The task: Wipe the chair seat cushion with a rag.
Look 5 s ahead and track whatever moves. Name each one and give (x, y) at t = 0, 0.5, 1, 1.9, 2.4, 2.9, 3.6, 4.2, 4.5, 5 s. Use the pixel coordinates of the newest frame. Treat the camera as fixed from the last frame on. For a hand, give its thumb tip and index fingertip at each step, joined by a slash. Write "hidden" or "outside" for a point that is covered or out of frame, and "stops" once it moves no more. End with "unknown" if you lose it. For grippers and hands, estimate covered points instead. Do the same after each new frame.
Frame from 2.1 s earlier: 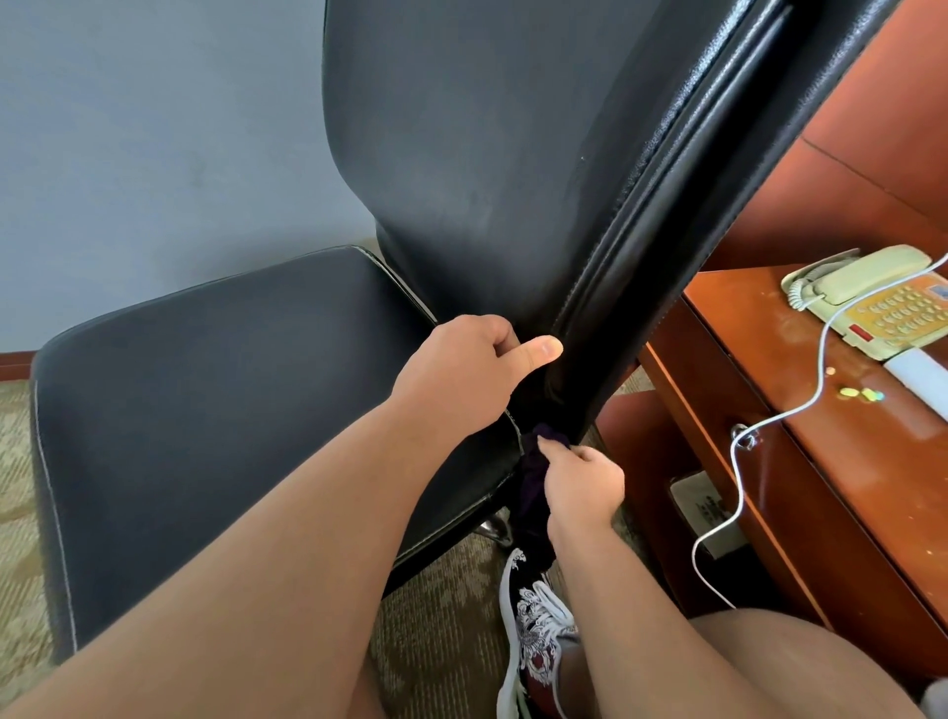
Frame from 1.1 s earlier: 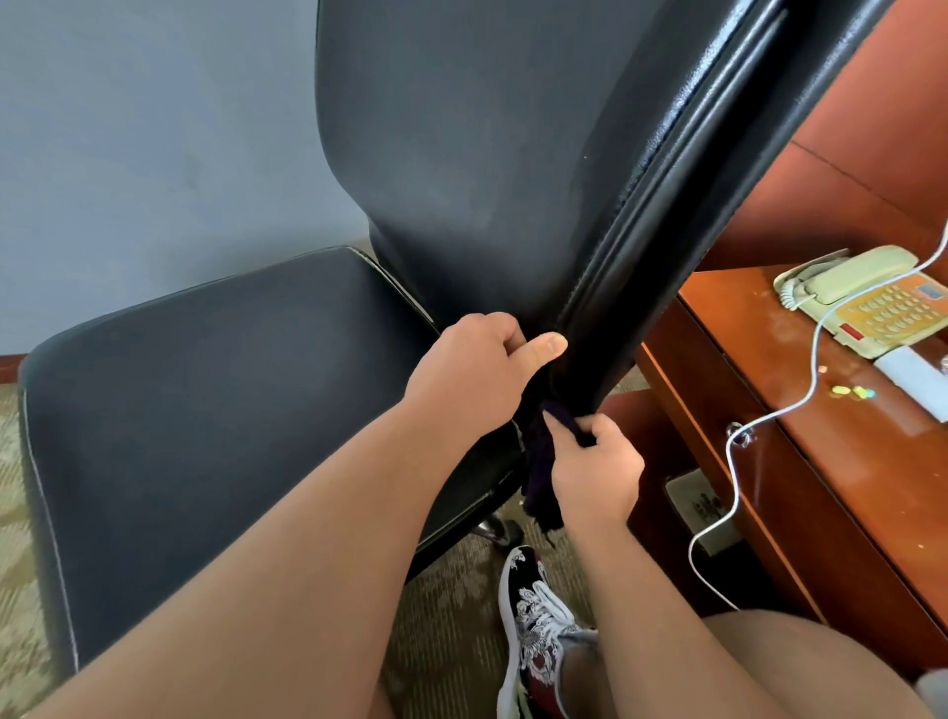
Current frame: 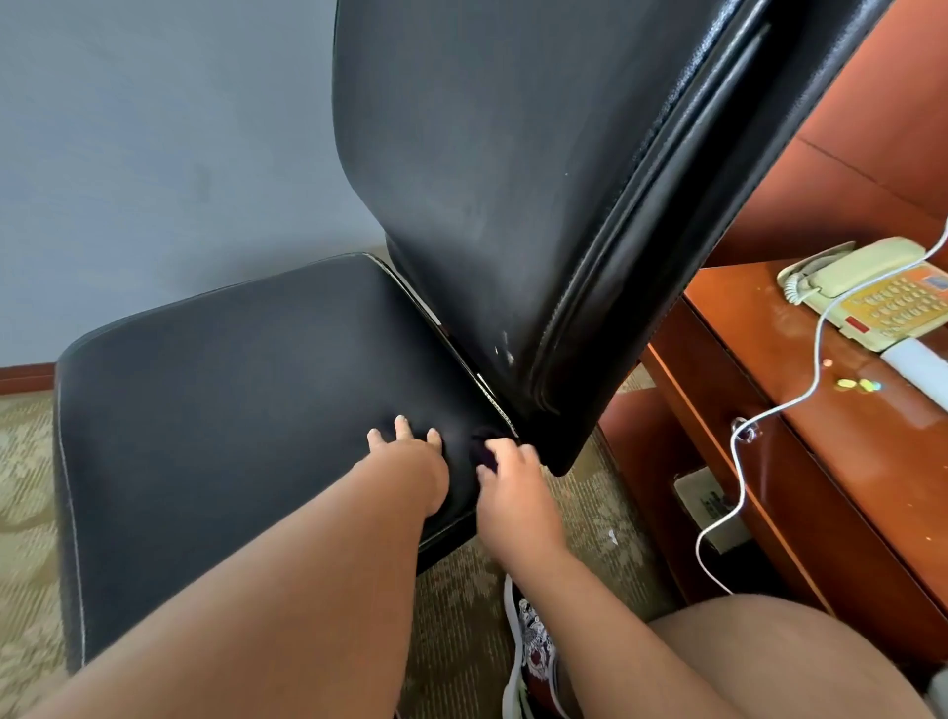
dark purple rag: (486, 451) (508, 428) (517, 438) (473, 434) (493, 434) (470, 404) (458, 424) (442, 380) (467, 410) (434, 392)
left hand: (422, 491)/(429, 428) (437, 491)/(435, 426) (438, 488)/(435, 424) (439, 479)/(405, 400) stops
right hand: (484, 463)/(480, 445) (512, 440)/(520, 419) (520, 448)/(534, 435) (475, 466)/(492, 412) (484, 483)/(473, 457) (483, 435)/(472, 419) (493, 457)/(453, 417) (463, 409)/(449, 356) (489, 463)/(470, 398) (453, 417)/(436, 358)

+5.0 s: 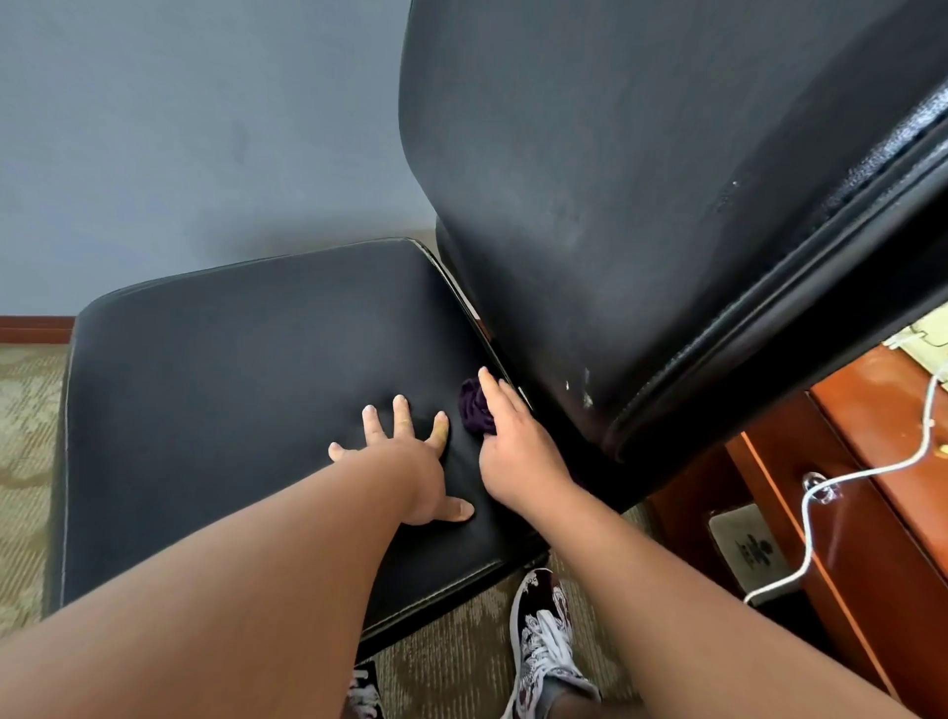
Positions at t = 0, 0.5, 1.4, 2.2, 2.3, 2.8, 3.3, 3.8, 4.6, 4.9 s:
dark purple rag: (476, 406) (479, 403) (472, 388) (504, 446) (514, 463) (459, 376) (436, 327) (526, 472) (417, 299) (443, 321)
right hand: (494, 438)/(481, 368) (493, 429)/(488, 370) (473, 400)/(485, 353) (503, 470)/(507, 414) (511, 491)/(519, 432) (463, 389)/(463, 346) (441, 343)/(448, 307) (476, 481)/(490, 422) (423, 306)/(432, 273) (447, 337)/(458, 303)

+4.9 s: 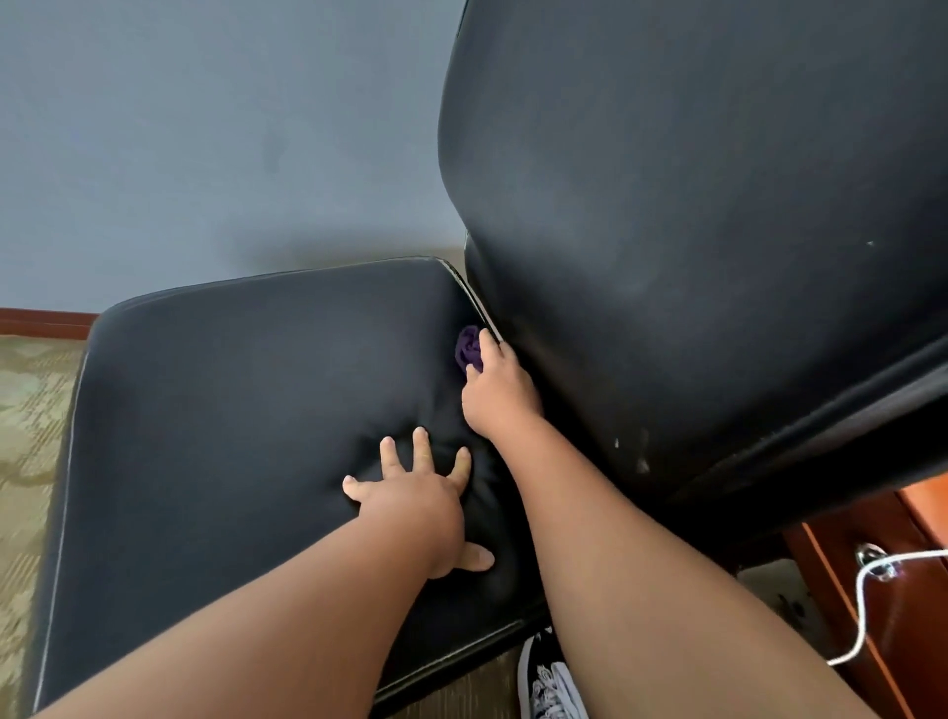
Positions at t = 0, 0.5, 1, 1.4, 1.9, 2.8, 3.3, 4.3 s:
dark purple rag: (470, 348) (572, 529) (519, 467) (515, 451) (590, 504) (581, 504) (578, 504) (537, 461)
left hand: (491, 553)/(467, 442) (496, 557)/(470, 443) (497, 555)/(469, 442) (498, 551)/(470, 441) (511, 545)/(470, 434) stops
right hand: (473, 366)/(486, 330) (518, 543)/(536, 473) (521, 487)/(530, 430) (517, 482)/(518, 427) (628, 563)/(577, 473) (643, 591)/(641, 587) (603, 546)/(576, 495) (553, 484)/(556, 432)

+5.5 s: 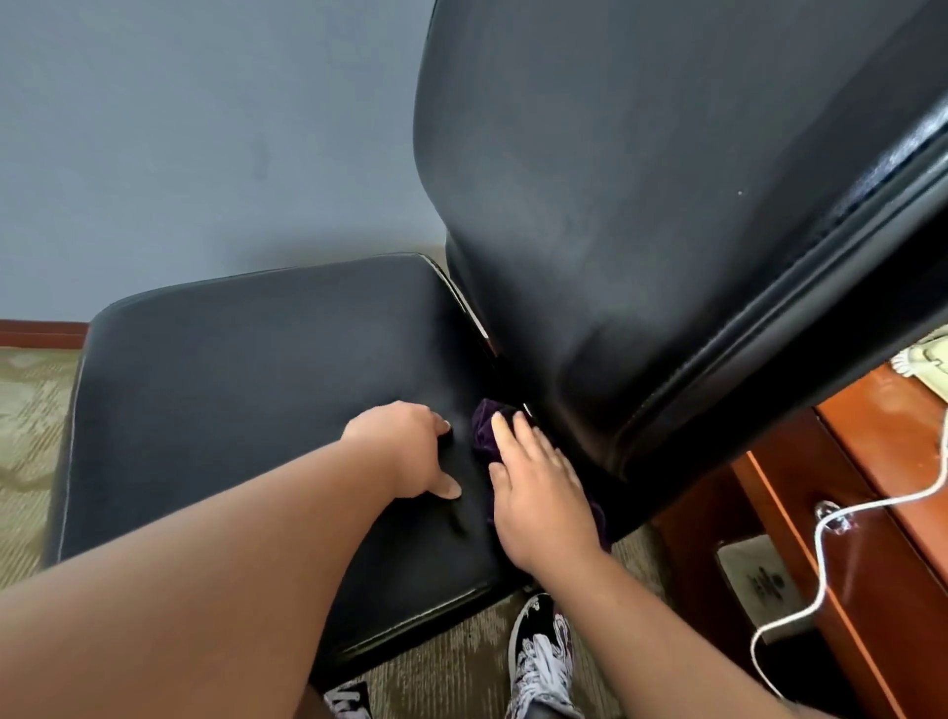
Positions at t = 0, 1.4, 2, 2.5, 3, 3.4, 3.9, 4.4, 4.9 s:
dark purple rag: (493, 427) (515, 498) (529, 461) (509, 481) (510, 455) (499, 467) (444, 554) (510, 458) (421, 546)
black leather swivel chair: (476, 353) (455, 345) (444, 335) stops
left hand: (460, 495)/(443, 422) (429, 495)/(405, 412) (456, 469)/(410, 398) (400, 549)/(355, 461) (395, 545)/(351, 467) (404, 542)/(356, 467) stops
right hand: (496, 459)/(501, 406) (451, 515)/(430, 466) (498, 474)/(495, 426) (516, 477)/(506, 433) (542, 439)/(523, 402) (503, 490)/(513, 437) (461, 584)/(454, 517) (524, 477)/(531, 432) (437, 579)/(433, 513)

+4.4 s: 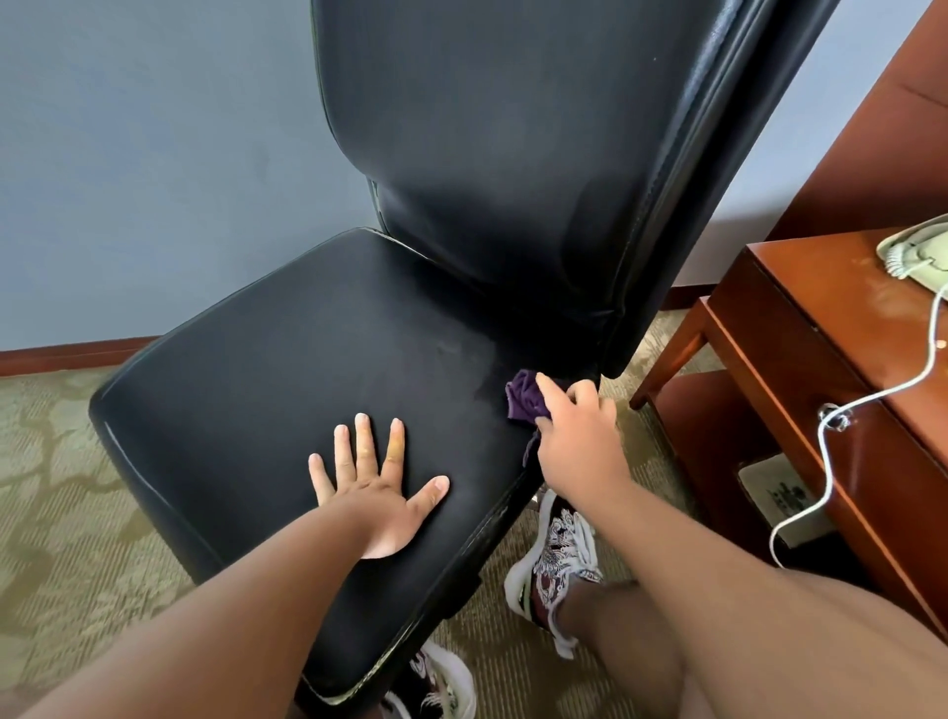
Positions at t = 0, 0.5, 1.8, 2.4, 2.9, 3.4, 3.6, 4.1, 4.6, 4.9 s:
dark purple rag: (527, 399) (459, 477) (584, 349) (521, 430) (540, 407) (516, 483) (505, 516) (519, 429) (426, 519) (504, 443)
black leather swivel chair: (456, 298) (456, 298) (456, 298) (435, 286) stops
left hand: (445, 475)/(395, 420) (447, 474)/(394, 420) (455, 469)/(401, 419) (477, 451)/(414, 412) (477, 454)/(415, 411) (482, 448)/(417, 409) (466, 443)/(422, 412) (394, 539)/(378, 455) (396, 538)/(381, 451) (390, 543)/(383, 455)
right hand: (542, 413)/(544, 374) (476, 502)/(465, 449) (590, 347)/(593, 325) (527, 445)/(533, 415) (548, 414)/(541, 387) (517, 486)/(508, 451) (505, 521)/(494, 483) (507, 436)/(525, 391) (416, 544)/(424, 489) (498, 455)/(511, 416)

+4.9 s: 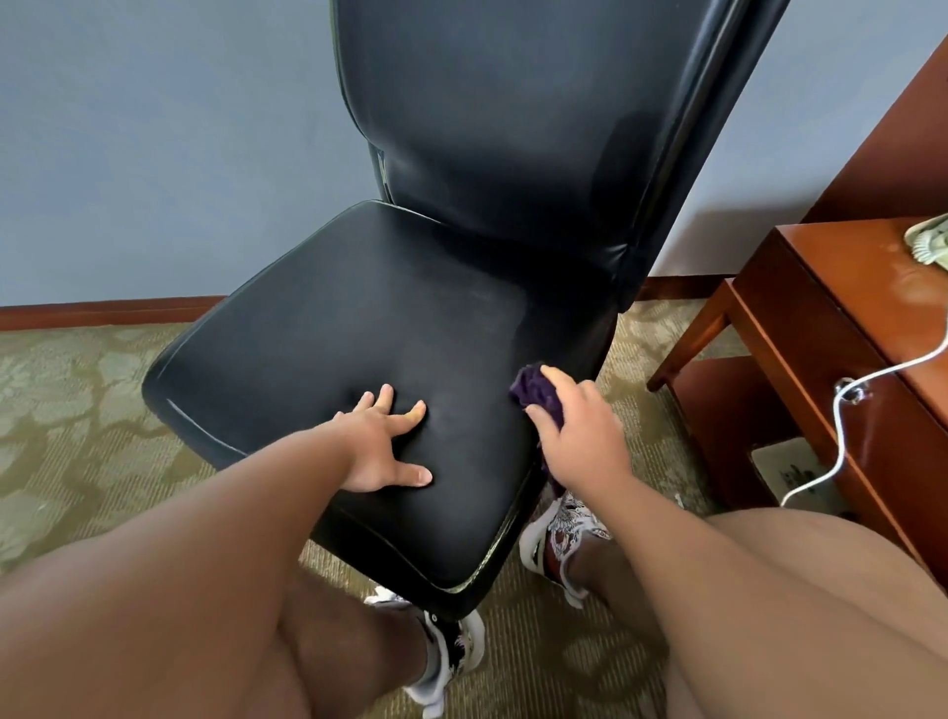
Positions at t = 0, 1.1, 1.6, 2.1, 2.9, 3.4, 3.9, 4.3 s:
dark purple rag: (536, 393) (560, 384) (535, 389) (490, 447) (512, 417) (598, 399) (605, 466) (590, 415)
black leather swivel chair: (472, 256) (472, 256) (477, 249) (476, 253) (460, 241) (445, 246) stops
left hand: (431, 472)/(424, 399) (436, 473)/(428, 400) (452, 470)/(435, 398) (456, 472)/(437, 396) (506, 447)/(465, 383) (511, 437)/(500, 390) stops
right hand: (530, 403)/(544, 370) (558, 386)/(573, 363) (530, 392)/(535, 365) (489, 454)/(486, 417) (507, 426)/(492, 392) (603, 401)/(603, 370) (615, 492)/(620, 449) (607, 426)/(614, 387)

